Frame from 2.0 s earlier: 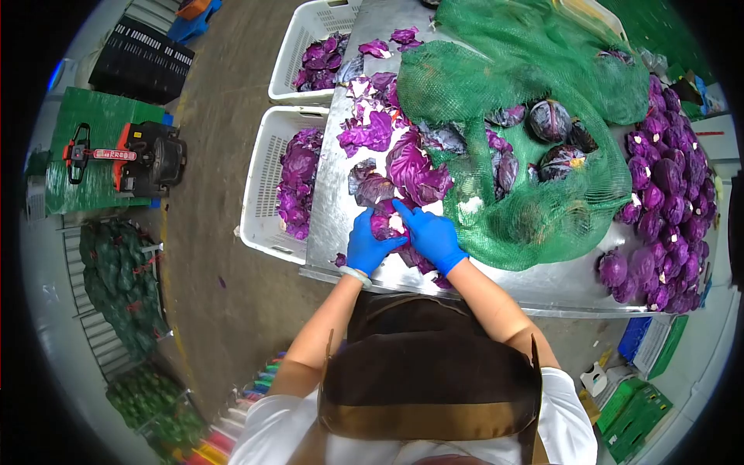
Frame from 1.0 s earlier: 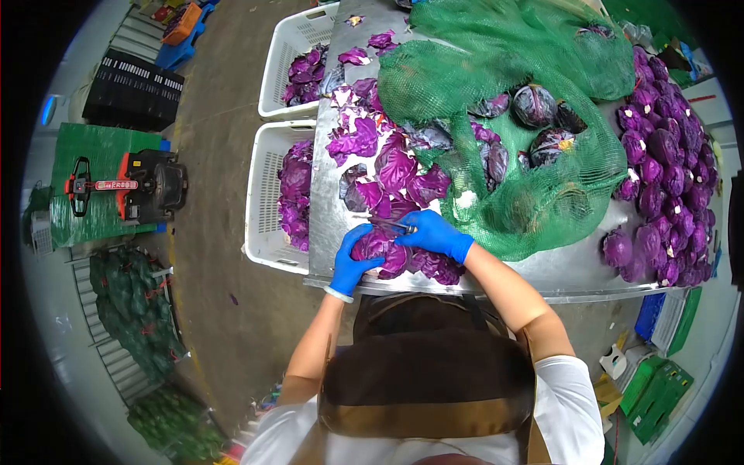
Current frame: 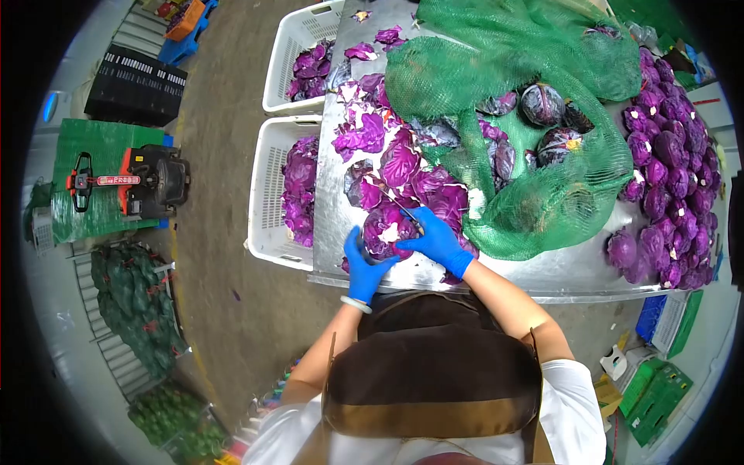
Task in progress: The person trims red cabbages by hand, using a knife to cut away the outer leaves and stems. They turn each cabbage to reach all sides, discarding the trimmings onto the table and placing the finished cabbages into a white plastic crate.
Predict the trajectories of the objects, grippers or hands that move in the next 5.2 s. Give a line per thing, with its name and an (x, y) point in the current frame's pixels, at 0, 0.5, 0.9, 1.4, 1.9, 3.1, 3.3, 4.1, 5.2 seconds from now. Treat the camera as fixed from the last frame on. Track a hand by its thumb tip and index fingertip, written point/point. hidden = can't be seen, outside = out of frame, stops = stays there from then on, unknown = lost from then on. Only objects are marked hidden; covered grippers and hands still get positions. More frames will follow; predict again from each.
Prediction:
large red cabbage: (389, 232) (392, 225) (393, 221) (384, 238) (387, 229) (391, 237) (386, 236) (362, 227) (348, 219)
trimming knife: (403, 209) (399, 223) (390, 210) (428, 203) (411, 236) (408, 198) (423, 196) (365, 233) (426, 220)
left hand: (393, 255)/(361, 229) (408, 244)/(370, 204) (413, 241)/(373, 201) (389, 263)/(358, 216) (403, 239)/(369, 204) (402, 262)/(382, 218) (397, 260)/(377, 215) (360, 236)/(332, 195) (316, 214)/(354, 200)
right hand: (398, 245)/(405, 210) (425, 242)/(408, 216) (416, 229)/(400, 204) (424, 214)/(435, 201) (430, 244)/(431, 235) (402, 218)/(412, 199) (416, 208)/(425, 197) (386, 253)/(375, 211) (427, 261)/(424, 241)

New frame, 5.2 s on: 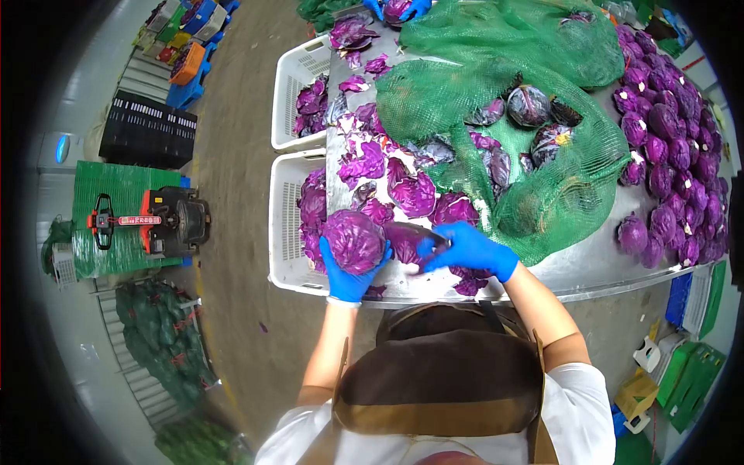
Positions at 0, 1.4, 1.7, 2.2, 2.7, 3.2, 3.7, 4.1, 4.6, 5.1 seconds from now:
large red cabbage: (353, 241) (387, 247) (379, 247) (382, 245) (372, 239) (348, 244) (481, 242) (637, 252) (664, 186) (649, 199)
trimming knife: (421, 232) (399, 234) (425, 210) (397, 228) (401, 226) (476, 228) (538, 230) (628, 277) (667, 194) (551, 191)
bunch of loose purple cabbage leaves: hidden (431, 215) (431, 215) (431, 215) (431, 215) (431, 215) (431, 215) (428, 230) (346, 225) (314, 218)
left hand: (324, 238)/(358, 223) (384, 244)/(364, 244) (378, 243)/(351, 241) (386, 244)/(359, 242) (343, 240)/(364, 225) (345, 242)/(376, 223) (469, 276)/(477, 269) (474, 279)/(482, 259) (400, 245)/(398, 215) (428, 164)/(429, 152)
right hand: (425, 270)/(422, 253) (396, 262)/(406, 233) (414, 238)/(419, 223) (394, 262)/(406, 223) (396, 257)/(401, 218) (453, 232)/(452, 210) (523, 253)/(516, 226) (657, 265)/(646, 260) (658, 181)/(661, 170) (559, 213)/(559, 205)

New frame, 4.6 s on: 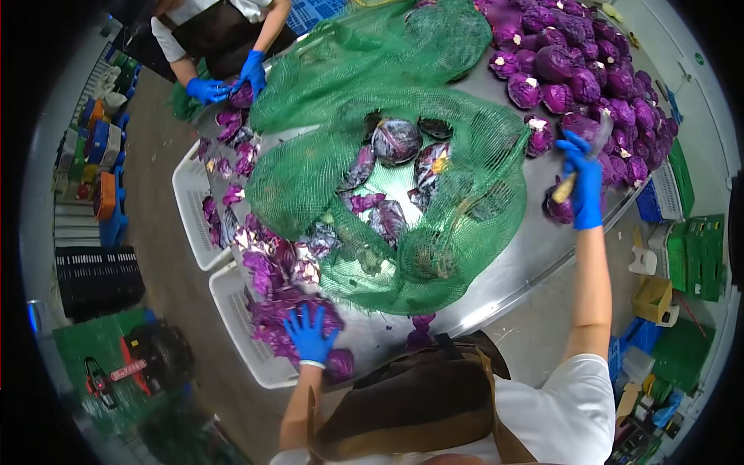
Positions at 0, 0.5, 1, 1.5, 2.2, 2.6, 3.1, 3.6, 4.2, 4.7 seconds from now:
large red cabbage: (580, 133) (568, 154) stops
small red cabbage: (430, 256) (430, 256) (424, 258) (323, 331) (317, 330) (316, 327) (326, 346) (322, 357) (335, 347) (343, 357)
trimming knife: (584, 159) (446, 229) (458, 247) (358, 293) (343, 322) (348, 322) (354, 322) (351, 326) (332, 336) (347, 287)
green mesh sack: (395, 200) (398, 207) (402, 201) (389, 211) (392, 218) stops
bunch of loose purple cabbage leaves: (291, 322) (265, 323) stops
left hand: (337, 331)/(321, 307) (316, 262)/(313, 251) (430, 271)/(404, 241) (332, 344)/(301, 325) (336, 340)/(299, 325) (336, 337)/(298, 322) (344, 358)/(303, 347) (329, 357)/(304, 354) (349, 347)/(320, 335) (353, 369)/(325, 341)
right hand: (567, 152)/(566, 135) (464, 247)/(461, 237) (459, 276)/(453, 258) (379, 316)/(360, 297) (352, 330)/(350, 321) (347, 317)/(347, 314) (367, 332)/(366, 326) (361, 331)/(360, 325) (341, 343)/(333, 328) (352, 297)/(355, 290)

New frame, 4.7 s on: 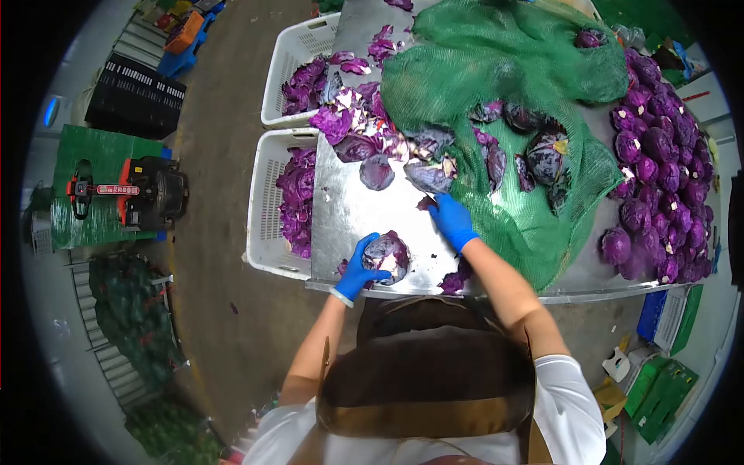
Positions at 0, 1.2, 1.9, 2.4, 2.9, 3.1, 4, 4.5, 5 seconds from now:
small red cabbage: (385, 258) (389, 243) (395, 247) (404, 234) (415, 241) (398, 250) (415, 250) (403, 265) (396, 268)
trimming knife: (428, 195) (394, 228) (417, 186) (420, 221) (431, 210) (426, 213) (436, 213) (427, 233) (449, 201)
left hand: (391, 275)/(375, 234) (397, 265)/(374, 221) (401, 269)/(390, 224) (418, 253)/(386, 216) (427, 260)/(397, 222) (412, 268)/(381, 233) (424, 267)/(405, 232) (382, 258)/(380, 253) (392, 266)/(384, 248)
right hand: (428, 207)/(432, 204) (403, 243)/(398, 219) (427, 208)/(427, 196) (428, 237)/(424, 218) (431, 218)/(435, 210) (425, 224)/(432, 215) (435, 245)/(435, 227) (424, 261)/(425, 240) (433, 233)/(438, 215)

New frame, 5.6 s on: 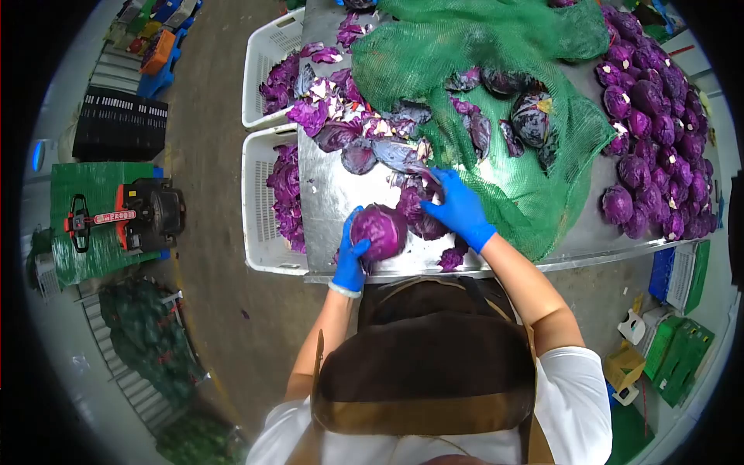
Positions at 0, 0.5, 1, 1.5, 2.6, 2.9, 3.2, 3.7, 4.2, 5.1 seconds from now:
small red cabbage: (378, 231) (384, 230) (385, 233) (380, 218) (401, 208) (406, 211) (390, 224) (397, 217) stops
trimming knife: (423, 173) (430, 176) (398, 212) (412, 205) (401, 197) (413, 169) (427, 160) (404, 192) (434, 186) (397, 195)
left hand: (369, 243)/(361, 209) (365, 230)/(375, 221) (369, 236)/(374, 211) (348, 223)/(391, 209) (415, 222)/(385, 190) (418, 226)/(387, 193) (403, 243)/(372, 206) (412, 234)/(378, 201) (404, 240)/(372, 205) (406, 223)/(378, 204)
right hand: (423, 198)/(430, 175) (431, 198)/(433, 185) (411, 223)/(413, 212) (401, 229)/(412, 196) (430, 217)/(414, 192) (418, 191)/(418, 171) (422, 181)/(428, 166) (407, 221)/(415, 196) (436, 207)/(439, 200) (409, 218)/(416, 201)

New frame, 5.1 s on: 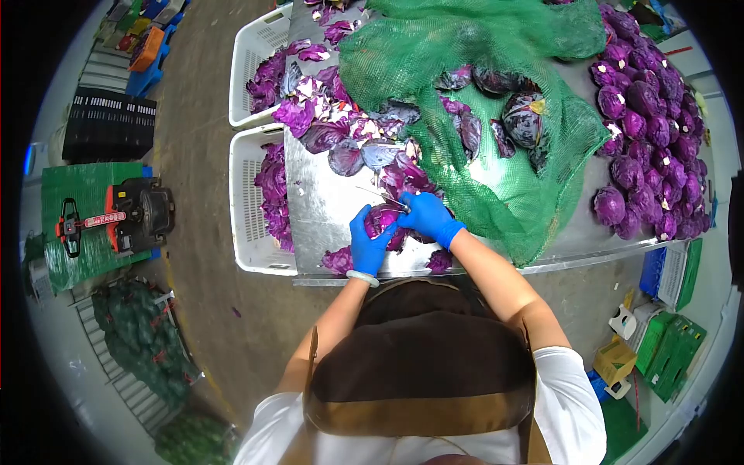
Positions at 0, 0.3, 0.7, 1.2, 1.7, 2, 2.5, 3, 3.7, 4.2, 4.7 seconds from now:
small red cabbage: (385, 226) (386, 225) (394, 231) (372, 226) (362, 219) (371, 232) (370, 222) (363, 214) (368, 209) (348, 212) (379, 221)
trimming knife: (385, 198) (388, 198) (400, 193) (387, 190) (447, 179) (366, 207) (400, 216) (425, 199) (399, 200) (433, 177) (426, 214)
left hand: (394, 226)/(366, 207) (394, 228)/(368, 207) (403, 243)/(381, 210) (381, 235)/(354, 204) (363, 224)/(340, 200) (373, 235)/(362, 193) (382, 237)/(350, 189) (360, 223)/(337, 191) (356, 224)/(340, 183) (311, 221)/(336, 191) (381, 240)/(360, 185)
right hand: (397, 221)/(404, 204) (400, 222)/(401, 200) (409, 208)/(410, 195) (388, 226)/(399, 207) (443, 195)/(448, 180) (389, 226)/(390, 205) (400, 227)/(405, 198) (412, 211)/(419, 189) (393, 215)/(400, 195) (426, 196)/(435, 183) (404, 235)/(409, 199)

